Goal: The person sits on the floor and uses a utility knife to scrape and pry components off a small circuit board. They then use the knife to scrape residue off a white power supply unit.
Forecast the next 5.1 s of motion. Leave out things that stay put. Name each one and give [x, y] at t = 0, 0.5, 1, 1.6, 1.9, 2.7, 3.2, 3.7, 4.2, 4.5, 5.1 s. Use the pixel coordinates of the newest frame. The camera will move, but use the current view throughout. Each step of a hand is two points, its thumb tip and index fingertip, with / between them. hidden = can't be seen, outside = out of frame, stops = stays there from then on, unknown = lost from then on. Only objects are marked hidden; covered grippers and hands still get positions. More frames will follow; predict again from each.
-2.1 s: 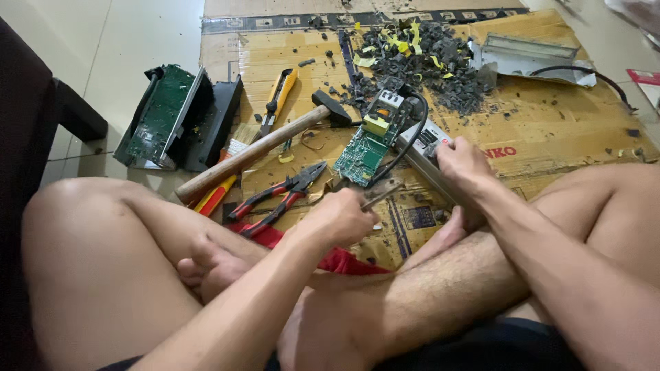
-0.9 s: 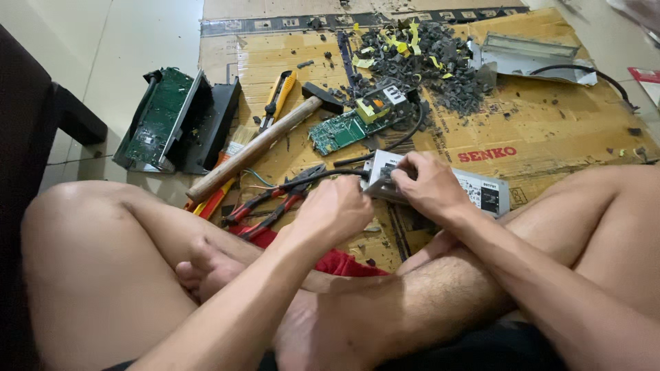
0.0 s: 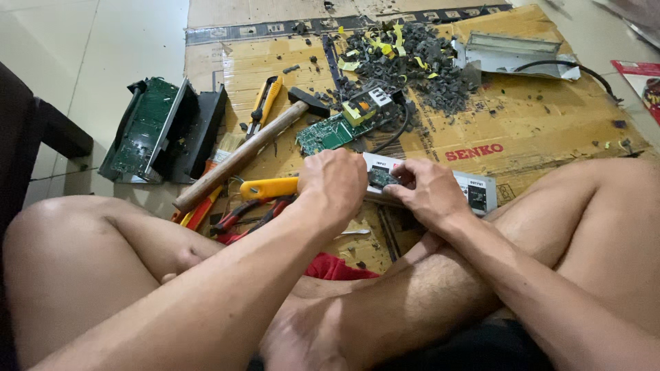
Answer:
yellow-handled utility knife: [284, 187] [292, 194] [291, 223] [283, 201] [277, 217] [280, 208] [251, 234] [276, 206] [365, 190] [365, 191] [381, 185]
left hand: [348, 172]/[348, 182] [358, 178]/[355, 184] [369, 190]/[357, 201] [359, 181]/[353, 190] [357, 185]/[343, 192] [352, 190]/[345, 194] [361, 188]/[341, 199] [358, 182]/[349, 195] [367, 188]/[352, 207] [367, 193]/[355, 212] [374, 191]/[376, 186]
right hand: [389, 188]/[392, 175] [390, 190]/[393, 176] [393, 189]/[392, 176] [394, 194]/[383, 167] [381, 197]/[378, 169] [382, 199]/[380, 174] [380, 199]/[381, 175] [379, 200]/[382, 176] [380, 200]/[381, 175] [376, 195]/[380, 173] [383, 189]/[386, 183]

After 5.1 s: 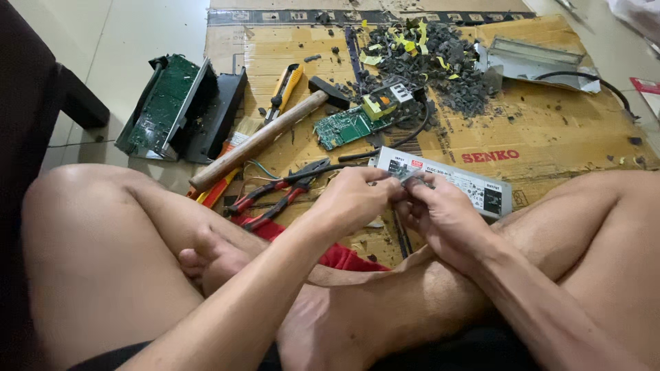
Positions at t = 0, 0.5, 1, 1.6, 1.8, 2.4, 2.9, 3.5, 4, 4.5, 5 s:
yellow-handled utility knife: [405, 178] [408, 175] [395, 174] [293, 234] [297, 227] [318, 185] [326, 171] [330, 179] [308, 185] [265, 201] [255, 218]
small dark circuit board: [408, 178] [402, 172] [405, 179] [424, 177] [423, 177] [438, 176] [433, 182] [431, 180] [420, 170] [405, 181] [393, 162]
left hand: [400, 183]/[398, 180] [401, 184]/[391, 173] [389, 180]/[387, 183] [385, 191]/[369, 202] [383, 189]/[372, 198] [407, 185]/[383, 193] [404, 180]/[390, 186] [403, 174]/[399, 188] [380, 178]/[376, 186] [357, 199]/[347, 199] [351, 210]/[338, 210]
right hand: [405, 183]/[407, 177] [398, 188]/[392, 185] [399, 187]/[392, 191] [398, 179]/[420, 194] [399, 175]/[423, 181] [428, 184]/[431, 171] [431, 182]/[431, 164] [431, 185]/[435, 168] [419, 174]/[422, 159] [398, 187]/[405, 185] [394, 161]/[399, 161]

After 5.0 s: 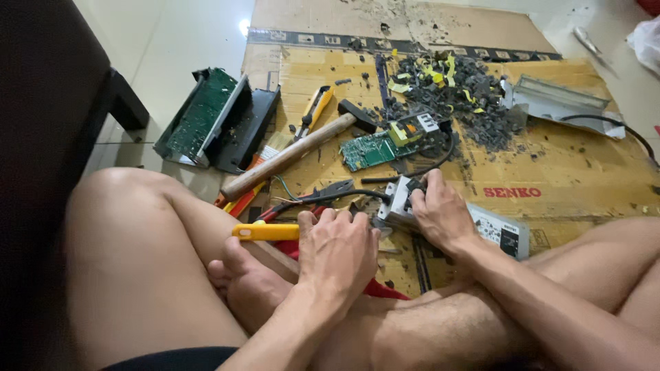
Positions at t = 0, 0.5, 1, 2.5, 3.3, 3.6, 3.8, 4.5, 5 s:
yellow-handled utility knife: [284, 232] [285, 229] [287, 239] [332, 220] [420, 200] [330, 233] [329, 233] [325, 234] [321, 234]
small dark circuit board: [417, 189] [420, 189] [433, 202] [431, 200] [428, 199] [430, 198] [432, 198] [435, 201] [430, 197]
left hand: [377, 233]/[363, 232] [382, 227]/[365, 229] [372, 234]/[363, 244] [408, 190]/[395, 200] [428, 201]/[406, 215] [406, 198]/[401, 208] [417, 220]/[420, 216] [435, 192]/[411, 210] [413, 187]/[395, 200]
right hand: [418, 188]/[423, 188] [420, 182]/[419, 192] [424, 203]/[435, 206] [427, 209]/[426, 192] [425, 211]/[430, 195] [426, 209]/[430, 194] [428, 208]/[433, 193] [428, 208]/[431, 192] [421, 201]/[427, 191]

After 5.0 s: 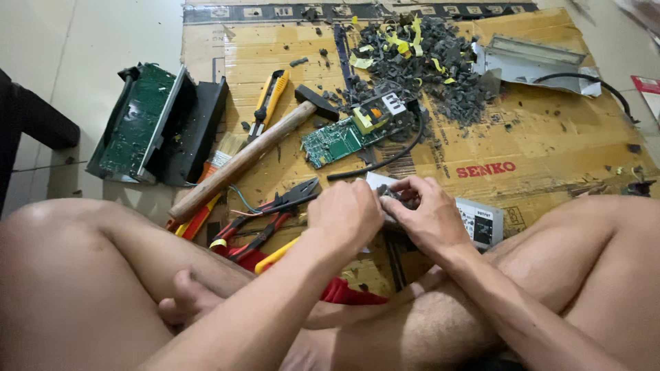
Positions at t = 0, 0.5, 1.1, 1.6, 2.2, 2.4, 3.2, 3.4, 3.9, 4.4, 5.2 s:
yellow-handled utility knife: [280, 253] [289, 248] [308, 267] [303, 283] [324, 311] [332, 321] [312, 281] [307, 271] [295, 248] [298, 248] [302, 248]
left hand: [373, 191]/[358, 203] [367, 200]/[359, 211] [396, 224]/[375, 226] [395, 225]/[379, 231] [396, 220]/[379, 225] [393, 213]/[380, 228] [381, 209]/[368, 227] [379, 209]/[366, 223] [393, 199]/[364, 210] [399, 199]/[376, 217] [379, 196]/[375, 208]
right hand: [385, 202]/[391, 188] [400, 223]/[405, 206] [394, 217]/[403, 206] [397, 221]/[405, 208] [396, 219]/[407, 209] [398, 222]/[407, 209] [395, 216]/[404, 203] [398, 210]/[399, 207] [401, 208]/[398, 207] stops

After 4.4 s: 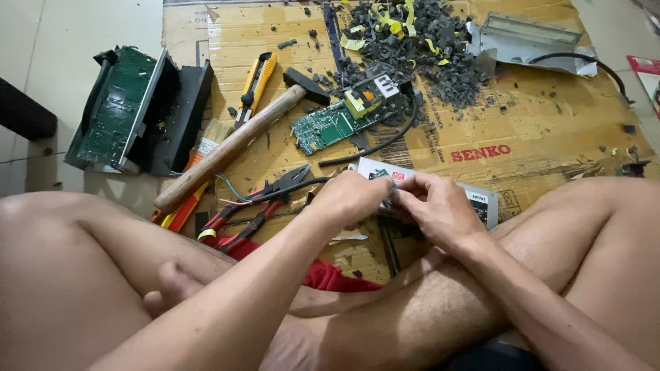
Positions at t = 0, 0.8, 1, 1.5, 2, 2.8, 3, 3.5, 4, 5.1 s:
yellow-handled utility knife: [290, 236] [294, 236] [279, 235] [268, 244] [275, 183] [268, 208] [276, 193] [251, 201] [273, 231] [277, 252]
small dark circuit board: [384, 178] [400, 186] [389, 186] [382, 190] [385, 191] [386, 190] [385, 190] [387, 189] [386, 192] [398, 190]
left hand: [393, 183]/[370, 203] [372, 181]/[369, 193] [362, 177]/[357, 185] [352, 189]/[343, 198] [348, 193]/[352, 196] [354, 198]/[348, 207] [350, 195]/[354, 200] [369, 195]/[357, 200] [357, 206]/[347, 214] [384, 202]/[363, 203]
right hand: [395, 194]/[391, 190] [395, 192]/[395, 187] [385, 204]/[384, 187] [375, 216]/[382, 169] [382, 216]/[377, 172] [381, 214]/[378, 171] [381, 213]/[378, 170] [380, 214]/[381, 170] [379, 216]/[383, 169] [399, 197]/[413, 198]

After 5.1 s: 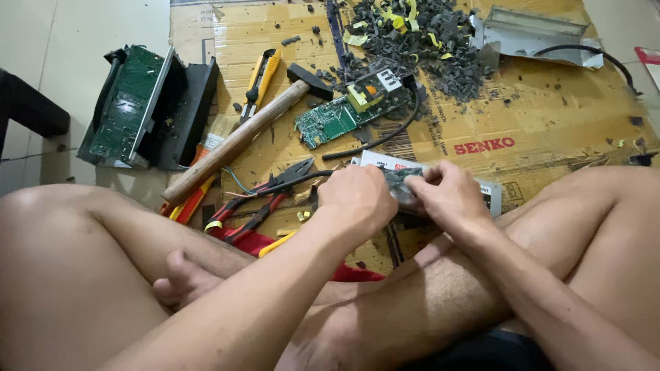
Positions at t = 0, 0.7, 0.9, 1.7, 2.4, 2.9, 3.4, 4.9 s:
yellow-handled utility knife: [280, 242] [294, 209] [299, 197] [288, 178] [305, 181] [297, 200] [289, 222] [335, 187]
small dark circuit board: [400, 180] [401, 178] [406, 180] [408, 178] [418, 180] [410, 180] [408, 178] hidden
left hand: [386, 192]/[365, 194] [370, 176]/[368, 183] [373, 170]/[371, 176] [391, 168]/[384, 177] [393, 168]/[392, 179] [408, 187]/[382, 186] [390, 176]/[376, 182] [405, 164]/[399, 174]
right hand: [400, 188]/[414, 189] [402, 185]/[412, 201] [401, 179]/[417, 178] [405, 190]/[400, 176] [407, 190]/[413, 186] stops

